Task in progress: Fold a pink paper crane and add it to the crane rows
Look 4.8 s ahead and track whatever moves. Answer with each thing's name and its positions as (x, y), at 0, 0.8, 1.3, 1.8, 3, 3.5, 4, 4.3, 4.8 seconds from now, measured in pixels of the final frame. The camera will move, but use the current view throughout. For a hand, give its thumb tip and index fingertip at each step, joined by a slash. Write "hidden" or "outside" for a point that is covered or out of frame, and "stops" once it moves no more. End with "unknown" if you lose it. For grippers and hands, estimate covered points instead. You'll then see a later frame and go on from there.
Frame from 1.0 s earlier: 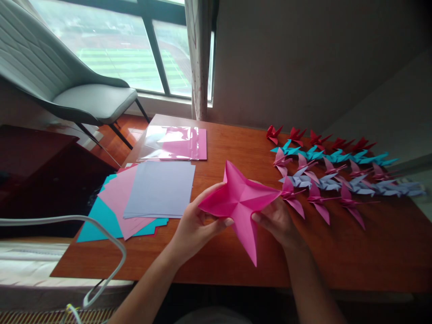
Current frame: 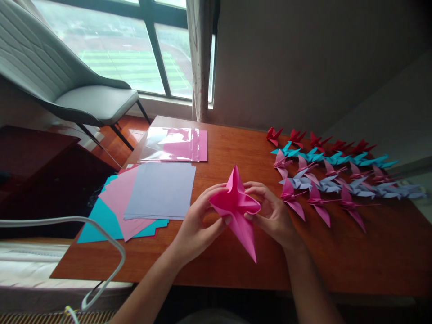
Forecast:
left hand: (231, 217)/(232, 190) (233, 220)/(231, 195) (233, 223)/(233, 199) (232, 221)/(234, 200) (230, 221)/(234, 200) (231, 222)/(235, 201) (231, 222)/(235, 199) (231, 217)/(230, 192) (226, 210)/(222, 182)

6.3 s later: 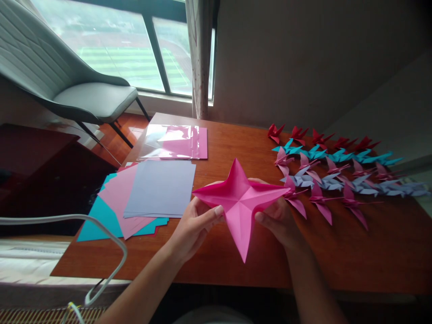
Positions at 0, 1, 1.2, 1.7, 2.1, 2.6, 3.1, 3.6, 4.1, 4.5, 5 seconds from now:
left hand: (224, 206)/(222, 181) (225, 207)/(222, 181) (227, 208)/(221, 180) (230, 207)/(225, 182) (232, 210)/(227, 188) (234, 215)/(229, 192) (236, 218)/(231, 196) (235, 217)/(230, 197) (233, 214)/(230, 199) stops
right hand: (253, 213)/(250, 183) (252, 211)/(250, 187) (252, 211)/(250, 184) (251, 207)/(247, 189) (250, 204)/(246, 189) (251, 209)/(245, 191) (250, 209)/(245, 194) (248, 209)/(245, 193) stops

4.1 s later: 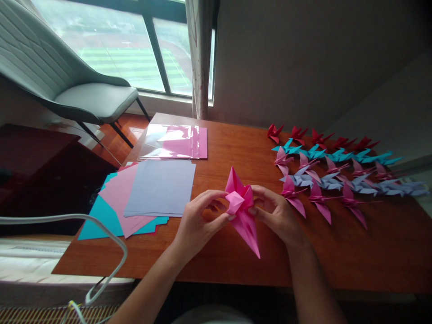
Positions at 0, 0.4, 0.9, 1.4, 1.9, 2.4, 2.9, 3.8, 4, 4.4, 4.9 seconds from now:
left hand: (232, 213)/(229, 198) (231, 213)/(229, 198) (231, 213)/(229, 197) (230, 210)/(229, 193) (223, 201)/(221, 193) (229, 208)/(224, 191) (231, 211)/(228, 190) (232, 212)/(230, 195) (230, 212)/(230, 198) (231, 211)/(229, 199) (230, 209)/(224, 189)
right hand: (246, 209)/(244, 192) (245, 209)/(243, 193) (245, 210)/(243, 193) (249, 206)/(244, 190) (254, 200)/(247, 181) (254, 201)/(246, 186) (249, 205)/(245, 192) (248, 205)/(244, 188) (247, 206)/(243, 190) (245, 206)/(242, 192) (247, 204)/(247, 180)

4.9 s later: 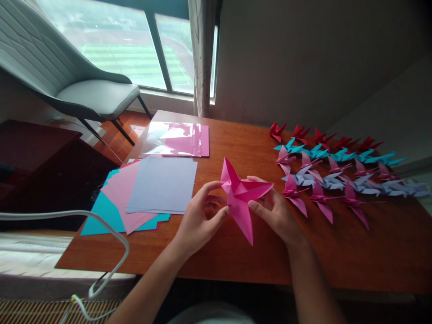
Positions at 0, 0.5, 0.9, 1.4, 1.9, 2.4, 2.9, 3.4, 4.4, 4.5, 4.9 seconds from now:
pink origami paper: (240, 195) (236, 196) (242, 196) (240, 197) (239, 199) (239, 199) (238, 201) (235, 205) stops
left hand: (232, 207)/(226, 186) (227, 207)/(224, 191) (223, 200)/(219, 180) (210, 200)/(209, 187) (212, 202)/(211, 188) (211, 201)/(209, 187) (217, 209)/(210, 176) (226, 224)/(224, 188) (225, 219)/(227, 193) (225, 219)/(226, 194) (223, 216)/(223, 196)
right hand: (249, 202)/(249, 179) (249, 208)/(249, 181) (253, 206)/(250, 183) (251, 208)/(249, 185) (250, 208)/(248, 187) (250, 209)/(247, 187) (251, 210)/(247, 189) (247, 214)/(244, 190) (243, 215)/(240, 191) stops

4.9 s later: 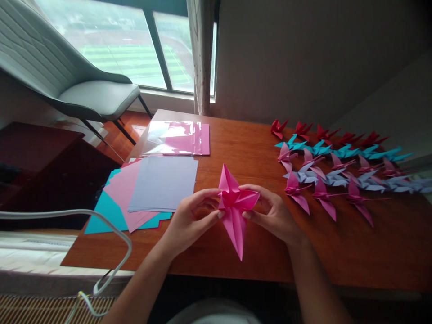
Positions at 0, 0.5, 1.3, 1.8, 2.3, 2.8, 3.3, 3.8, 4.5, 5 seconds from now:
pink origami paper: (234, 203) (234, 204) (234, 210) (232, 208) (233, 207) (233, 206) (233, 201) (237, 194) (234, 199) (239, 204)
left hand: (224, 214)/(224, 194) (224, 213)/(226, 196) (226, 214)/(227, 209) (226, 213)/(223, 209) (224, 211)/(232, 211) (228, 213)/(226, 204) (232, 209)/(226, 187) (241, 207)/(239, 197) (229, 193)/(236, 198) (237, 199)/(240, 197)
right hand: (241, 213)/(239, 189) (240, 212)/(238, 192) (238, 214)/(238, 186) (239, 210)/(234, 197) (239, 207)/(234, 200) (241, 208)/(232, 200) (240, 207)/(236, 198) (246, 199)/(244, 195) (254, 195)/(251, 195) (256, 194)/(255, 194)

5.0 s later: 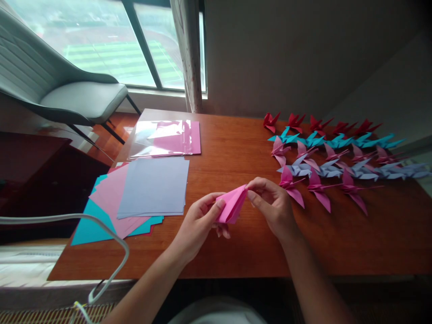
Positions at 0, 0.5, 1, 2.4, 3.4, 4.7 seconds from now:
left hand: (228, 199)/(233, 196) (231, 201)/(232, 198) (231, 204)/(232, 197) (230, 204)/(233, 197) (226, 211)/(224, 191) (229, 214)/(229, 193)

